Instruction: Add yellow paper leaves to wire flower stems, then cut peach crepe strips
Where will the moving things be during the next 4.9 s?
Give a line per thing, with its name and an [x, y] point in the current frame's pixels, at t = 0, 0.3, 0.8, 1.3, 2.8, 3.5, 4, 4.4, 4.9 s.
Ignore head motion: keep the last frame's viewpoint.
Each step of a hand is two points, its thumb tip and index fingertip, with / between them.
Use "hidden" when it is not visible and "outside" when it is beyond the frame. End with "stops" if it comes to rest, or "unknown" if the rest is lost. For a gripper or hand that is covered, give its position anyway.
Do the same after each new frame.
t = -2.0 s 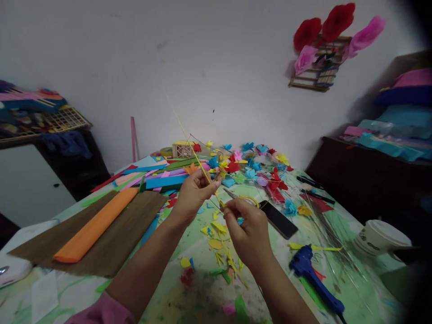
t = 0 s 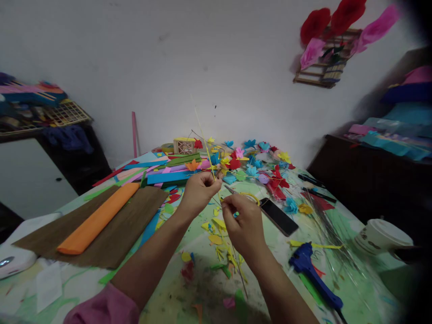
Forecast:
wire stem partly wrapped in yellow paper: [217, 187] [220, 187] [222, 186] [220, 189] [229, 182] [226, 178] [231, 181] [226, 177] [227, 179]
left hand: [223, 181]/[210, 190] [225, 178]/[215, 188] [228, 178]/[221, 184] [227, 179]/[214, 187] [230, 180]/[226, 183] [234, 184]/[228, 187] [238, 186]/[231, 190] [233, 186]/[227, 187] [233, 185]/[231, 189]
right hand: [227, 207]/[221, 211] [226, 199]/[227, 206] [228, 199]/[229, 207] [226, 203]/[223, 209] [231, 193]/[229, 203] stops

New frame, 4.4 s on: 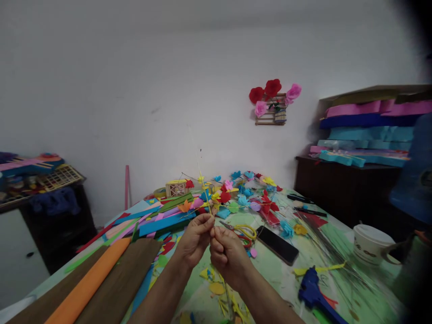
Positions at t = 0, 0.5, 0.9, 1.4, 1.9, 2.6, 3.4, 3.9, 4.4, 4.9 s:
wire stem partly wrapped in yellow paper: [211, 212] [211, 213] [214, 217] [232, 205] [231, 198] [215, 198] [233, 198] [214, 210] [177, 199] [176, 206]
left hand: [217, 218]/[213, 220] [216, 217]/[216, 221] [215, 218]/[212, 214] [219, 220]/[214, 216] [220, 222]/[220, 214] [221, 222]/[221, 212] [218, 227]/[220, 213] [215, 217]/[216, 214] [185, 199]/[182, 202] [179, 198]/[179, 201]
right hand: [215, 227]/[215, 235] [215, 226]/[216, 235] [218, 224]/[220, 232] [233, 214]/[233, 220] [229, 216]/[228, 217] [231, 219]/[227, 222] [215, 228]/[217, 235] [202, 240]/[207, 248] [229, 262]/[227, 266] [229, 280]/[238, 290]

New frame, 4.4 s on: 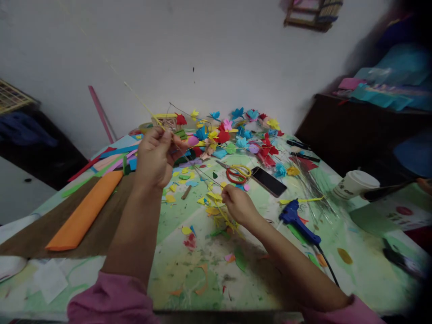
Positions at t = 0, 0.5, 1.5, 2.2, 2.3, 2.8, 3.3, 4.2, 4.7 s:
wire stem partly wrapped in yellow paper: [162, 129] [163, 139] [249, 182] [255, 187] [255, 185] [254, 186] [226, 193] [225, 200] [226, 205]
left hand: [174, 130]/[170, 135] [166, 130]/[167, 133] [252, 188]/[250, 186] [256, 197]/[253, 201] [259, 198]/[255, 202] [255, 196]/[255, 201] [169, 192]/[170, 190] [170, 189]/[172, 187] [234, 216]/[227, 216]
right hand: [226, 196]/[223, 199] [224, 208]/[232, 214] [259, 186]/[249, 184] [253, 188]/[251, 193] [252, 189]/[252, 194] [252, 188]/[253, 196] [225, 207]/[226, 213] [228, 213]/[224, 216] [227, 214]/[225, 214]

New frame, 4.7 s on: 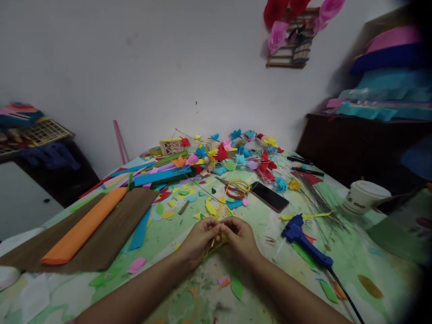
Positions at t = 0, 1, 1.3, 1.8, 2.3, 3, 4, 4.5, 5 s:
wire stem partly wrapped in yellow paper: [219, 216] [220, 229] [217, 222] [214, 221] [214, 224] [211, 225] [217, 214] [214, 214] [214, 222]
long narrow yellow paper strip: [217, 245] [255, 233] [242, 257] [219, 241] [220, 245] [223, 237] [223, 236] [228, 237] [224, 239]
left hand: [226, 227]/[220, 229] [223, 236]/[223, 234] [217, 225]/[218, 226] [213, 225]/[237, 245] [217, 229]/[239, 248] [221, 232]/[230, 238] [215, 224]/[215, 223] [209, 216]/[209, 226] [215, 229]/[206, 272]
right hand: [220, 227]/[219, 227] [258, 194]/[263, 201] [234, 210]/[236, 217] [219, 236]/[212, 229] [218, 239]/[209, 237] [227, 227]/[224, 233] [223, 226]/[220, 226] [229, 222]/[228, 218] [218, 234]/[215, 236]

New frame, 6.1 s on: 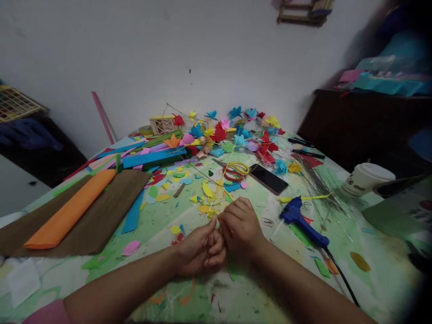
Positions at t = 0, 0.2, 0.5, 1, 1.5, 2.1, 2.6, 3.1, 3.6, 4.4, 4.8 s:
wire stem partly wrapped in yellow paper: [211, 209] [211, 207] [213, 198] [208, 192] [204, 196] [212, 192] [215, 197] stops
blue hot glue gun: [299, 220] [299, 220] [299, 220] [298, 221] [298, 217] [236, 222] stops
long narrow yellow paper strip: [219, 221] [226, 220] [230, 223] [222, 199] stops
left hand: [217, 215]/[211, 254] [215, 213]/[213, 237] [211, 211]/[211, 210] [207, 205]/[207, 206] [203, 200]/[203, 203] [210, 207]/[210, 207] [215, 207]/[214, 209] stops
right hand: [221, 218]/[220, 226] [227, 214]/[225, 218] [229, 213]/[228, 217] [282, 216]/[282, 208] [306, 227]/[302, 225] [230, 231]/[236, 229] [235, 226]/[244, 229] [234, 227]/[248, 233] stops

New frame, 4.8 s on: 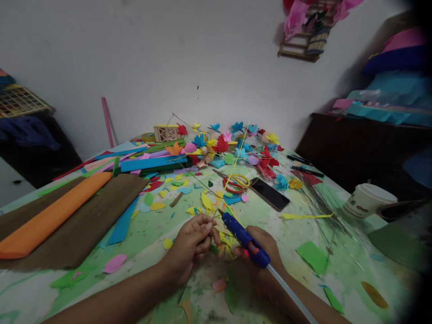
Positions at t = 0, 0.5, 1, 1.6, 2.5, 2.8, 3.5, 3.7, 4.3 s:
wire stem partly wrapped in yellow paper: [217, 209] [218, 211] [216, 211] [216, 211] [212, 210] [199, 198] [192, 198] [191, 195] [199, 203]
blue hot glue gun: [244, 238] [243, 239] [243, 240] [244, 239] [241, 241] [276, 211] [305, 237] stops
long narrow yellow paper strip: [228, 209] [228, 209] [228, 209] [228, 209] [228, 209] [228, 209] [228, 209] [222, 236] [215, 239]
left hand: [215, 223]/[214, 224] [216, 223]/[214, 226] [215, 224]/[211, 222] [216, 224]/[211, 222] [212, 221]/[209, 219] [202, 210]/[197, 209] [195, 205]/[191, 205] [194, 204]/[190, 202] [200, 210]/[198, 210]
right hand: [235, 244]/[251, 253] [234, 246]/[250, 254] [234, 247]/[249, 254] [235, 245]/[251, 254] [235, 248]/[248, 254] [274, 219]/[280, 221] [244, 215]/[243, 220] [223, 216]/[223, 221] [215, 214]/[217, 216]

